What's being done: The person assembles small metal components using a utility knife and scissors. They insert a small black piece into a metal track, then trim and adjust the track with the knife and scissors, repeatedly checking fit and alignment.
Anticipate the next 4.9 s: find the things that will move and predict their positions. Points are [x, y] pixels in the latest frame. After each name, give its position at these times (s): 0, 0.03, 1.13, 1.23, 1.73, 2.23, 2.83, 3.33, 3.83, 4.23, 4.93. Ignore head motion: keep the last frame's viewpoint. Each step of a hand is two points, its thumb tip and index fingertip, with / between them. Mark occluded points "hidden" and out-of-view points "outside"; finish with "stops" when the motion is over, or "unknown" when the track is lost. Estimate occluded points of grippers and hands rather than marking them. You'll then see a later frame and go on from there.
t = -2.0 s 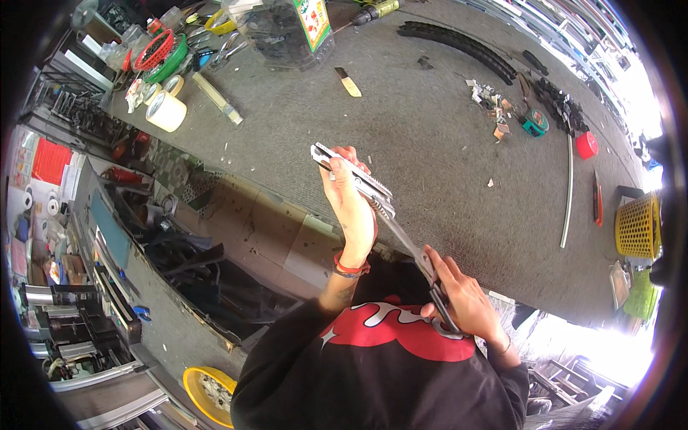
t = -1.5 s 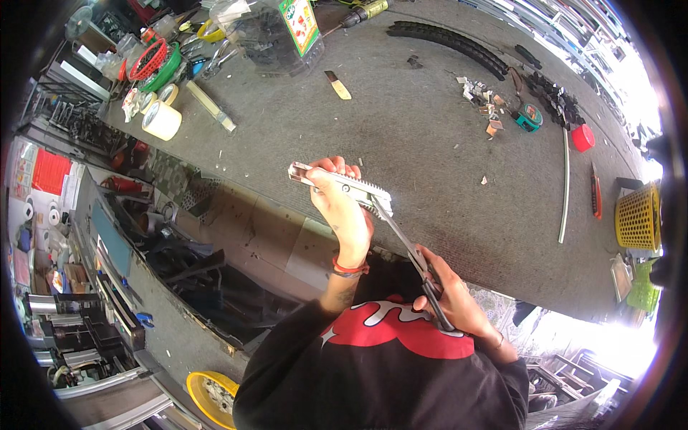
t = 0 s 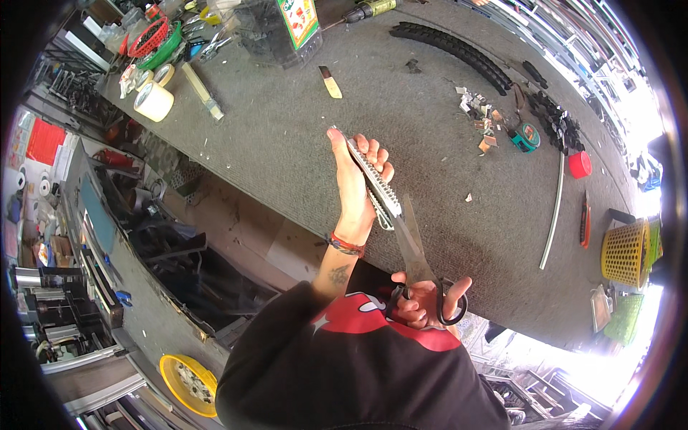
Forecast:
silver utility knife body: [371, 181] [371, 180] [390, 185] [389, 186] [381, 182] [380, 193] [375, 187] [378, 188] [383, 195] [379, 192] [366, 191]
left hand: [326, 131]/[361, 156] [327, 130]/[362, 155] [357, 136]/[390, 159] [356, 136]/[388, 159] [354, 134]/[382, 157] [364, 140]/[381, 162] [350, 139]/[370, 155] [349, 140]/[368, 155] [369, 141]/[381, 161] [366, 139]/[377, 158] [334, 137]/[347, 147]
right hand: [478, 279]/[388, 276] [478, 278]/[388, 275] [475, 281]/[390, 262] [473, 280]/[389, 262] [465, 275]/[395, 253] [463, 279]/[384, 265] [470, 274]/[391, 260] [455, 304]/[411, 275] [439, 294]/[402, 267] [415, 286]/[389, 270] [405, 294]/[399, 270]

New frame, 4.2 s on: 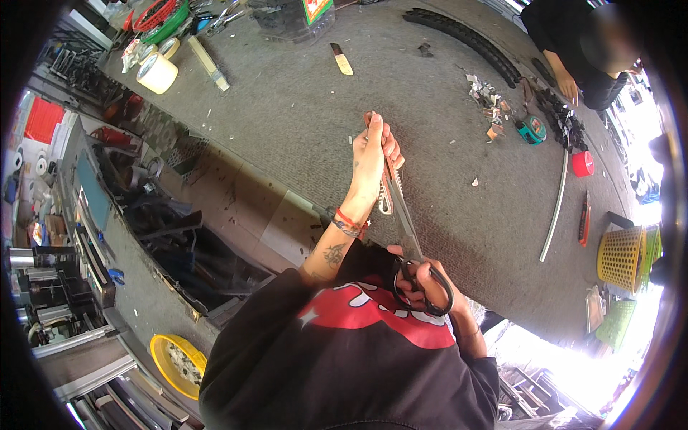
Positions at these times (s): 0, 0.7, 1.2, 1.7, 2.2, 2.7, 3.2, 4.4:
silver utility knife body: [387, 170] [373, 168] [346, 154] [369, 155] [346, 147] [338, 137] [209, 203] [93, 166]
large black-handled scissors: [412, 249] [412, 243] [465, 226] [444, 207] [416, 194] [415, 185] hidden hidden
left hand: [377, 115]/[387, 136] [344, 111]/[357, 123] [337, 113]/[333, 124] [343, 115]/[353, 132] [310, 111]/[329, 128] [294, 106]/[316, 115] [185, 209]/[190, 204] [90, 166]/[92, 165]
right hand: [420, 267]/[392, 251] [409, 275]/[403, 251] [440, 260]/[487, 213] [428, 243]/[456, 195] [408, 230]/[423, 182] [405, 218]/[425, 173] [438, 149]/[445, 111] [99, 142]/[100, 142]

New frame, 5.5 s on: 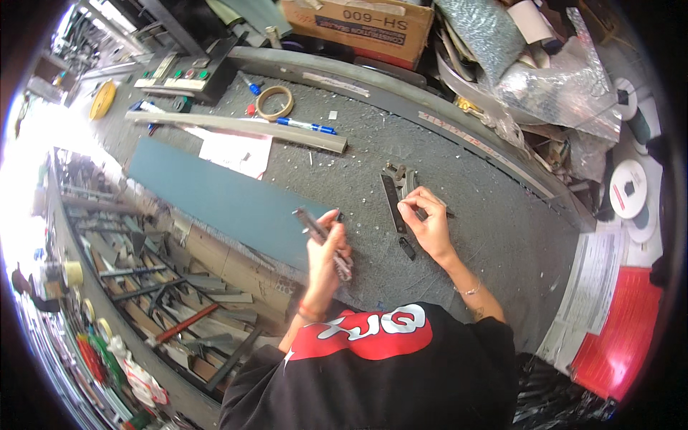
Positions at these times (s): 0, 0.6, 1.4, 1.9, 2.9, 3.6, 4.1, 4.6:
silver utility knife body: [326, 242] [350, 244] [342, 246] [347, 249] [326, 240] [350, 242] [361, 246] [376, 247]
black snap-off blade: [393, 202] [368, 228] [364, 233] [375, 224] [348, 241] [353, 238] [358, 238] [368, 225]
small black blade slider: [407, 248] [407, 248] [399, 258] [403, 248] [380, 263] [381, 269] stops
left hand: [339, 225]/[334, 215] [367, 225]/[356, 227] [355, 227]/[347, 229] [346, 234]/[348, 224] [281, 233]/[323, 222] [309, 228]/[351, 226] [323, 237]/[364, 236] [344, 241]/[382, 247]
right hand: [400, 210]/[403, 209] [407, 245]/[414, 236] [385, 260]/[385, 251] [399, 240]/[397, 243] [385, 265]/[386, 264] [387, 277]/[379, 262] [387, 279]/[376, 274] [387, 276]/[373, 275]

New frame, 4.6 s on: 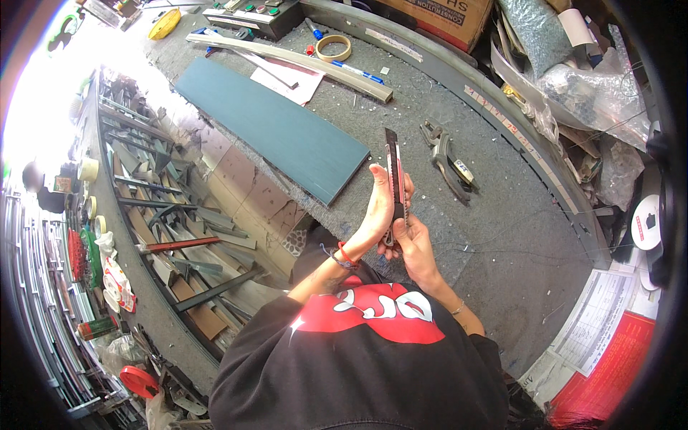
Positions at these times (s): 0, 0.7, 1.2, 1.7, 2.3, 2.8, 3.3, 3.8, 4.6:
silver utility knife body: [397, 188] [392, 197] [380, 188] [396, 205] [376, 205] [354, 210] [343, 207] [336, 207] [330, 201]
black snap-off blade: [394, 167] [390, 178] [377, 175] [399, 160] [384, 171] [349, 161] [336, 188] [333, 193] [347, 183]
small black blade slider: [399, 212] [396, 220] [389, 217] [398, 205] [376, 203] [356, 202] [352, 226] [345, 226] [362, 218]
left hand: [368, 167]/[402, 194] [375, 173]/[399, 197] [353, 157]/[386, 179] [382, 184]/[402, 202] [362, 206]/[380, 201] [335, 197]/[365, 205] [314, 184]/[348, 203] [310, 182]/[339, 204] [302, 178]/[337, 178]
right hand: [400, 220]/[385, 221] [401, 209]/[383, 220] [395, 221]/[377, 220] [403, 213]/[380, 228] [384, 206]/[354, 209] [365, 198]/[341, 223] [355, 220]/[340, 223] [346, 224]/[332, 225] [433, 177]/[453, 150]

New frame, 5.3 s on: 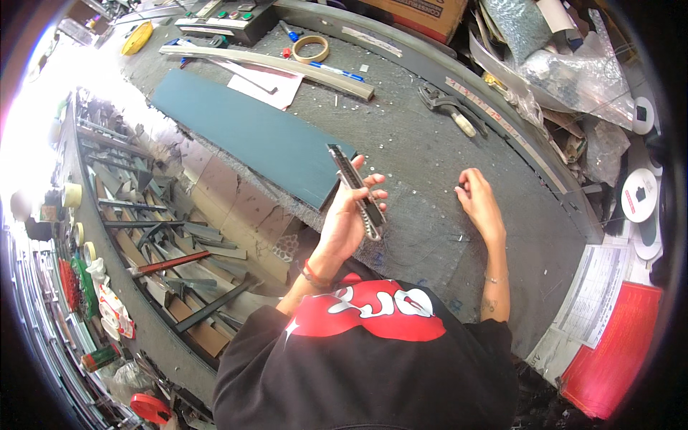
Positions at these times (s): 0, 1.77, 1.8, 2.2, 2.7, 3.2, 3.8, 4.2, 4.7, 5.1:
silver utility knife body: [357, 191] [328, 201] [328, 201] [309, 199] [306, 199] [305, 199] [327, 199] [335, 205] [335, 215] [390, 141]
black snap-off blade: [349, 175] [326, 198] [326, 198] [309, 198] [307, 199] [309, 200] [322, 186] [325, 185] [323, 197] [388, 122]
small black blade slider: [371, 211] [357, 232] [356, 232] [349, 224] [345, 225] [349, 231] [340, 227] [346, 216] [375, 192] [400, 171]
left hand: [363, 191]/[360, 160] [302, 187]/[333, 181] [302, 189]/[332, 182] [286, 190]/[313, 182] [277, 181]/[301, 175] [278, 181]/[302, 175] [307, 180]/[340, 183] [327, 197]/[349, 198] [313, 204]/[336, 206] [321, 207]/[300, 195]
right hand: [460, 187]/[464, 182] [373, 241]/[364, 235] [373, 243]/[364, 236] [363, 238]/[363, 240] [355, 238]/[361, 244] [357, 244]/[363, 252] [352, 248]/[345, 240] [346, 217]/[333, 210] [352, 243]/[335, 218] [406, 176]/[390, 150]

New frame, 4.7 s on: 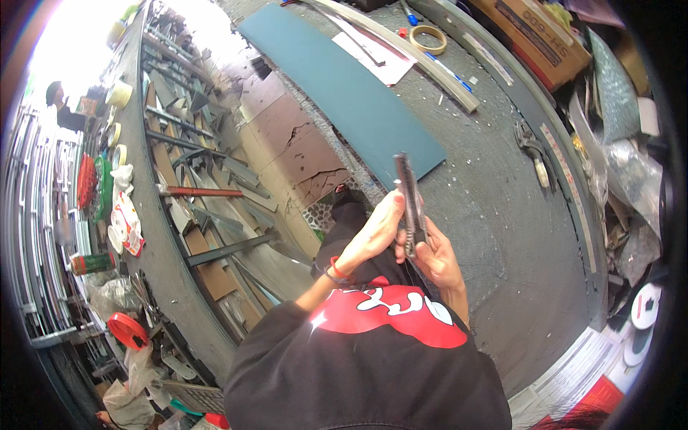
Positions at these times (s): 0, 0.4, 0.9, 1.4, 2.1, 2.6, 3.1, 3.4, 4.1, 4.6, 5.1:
silver utility knife body: [412, 210] [491, 165] [447, 111] [418, 102] [323, 164] [322, 167] [321, 167] [318, 163] [361, 170] [418, 149] [401, 150]
black snap-off blade: [407, 188] [496, 147] [449, 91] [413, 84] [318, 155] [317, 158] [312, 153] [314, 157] [359, 143] [422, 127] [402, 124]
small black blade slider: [460, 205] [490, 195] [449, 143] [427, 133] [345, 194] [344, 199] [343, 188] [342, 197] [367, 187] [418, 173] [404, 167]
left hand: [398, 192]/[412, 201] [392, 195]/[376, 175] [383, 203]/[379, 180] [365, 171]/[369, 156] [290, 151]/[334, 153] [289, 153]/[333, 157] [291, 160]/[333, 157] [282, 151]/[326, 152] [344, 147]/[377, 152] [370, 168]/[374, 163] [369, 164]/[377, 158]
right hand: [421, 244]/[409, 213] [497, 204]/[485, 172] [456, 148]/[446, 118] [432, 138]/[421, 107] [352, 196]/[335, 178] [345, 208]/[333, 182] [346, 181]/[333, 183] [342, 198]/[329, 180] [368, 186]/[360, 162] [416, 175]/[421, 138] [399, 171]/[403, 137]

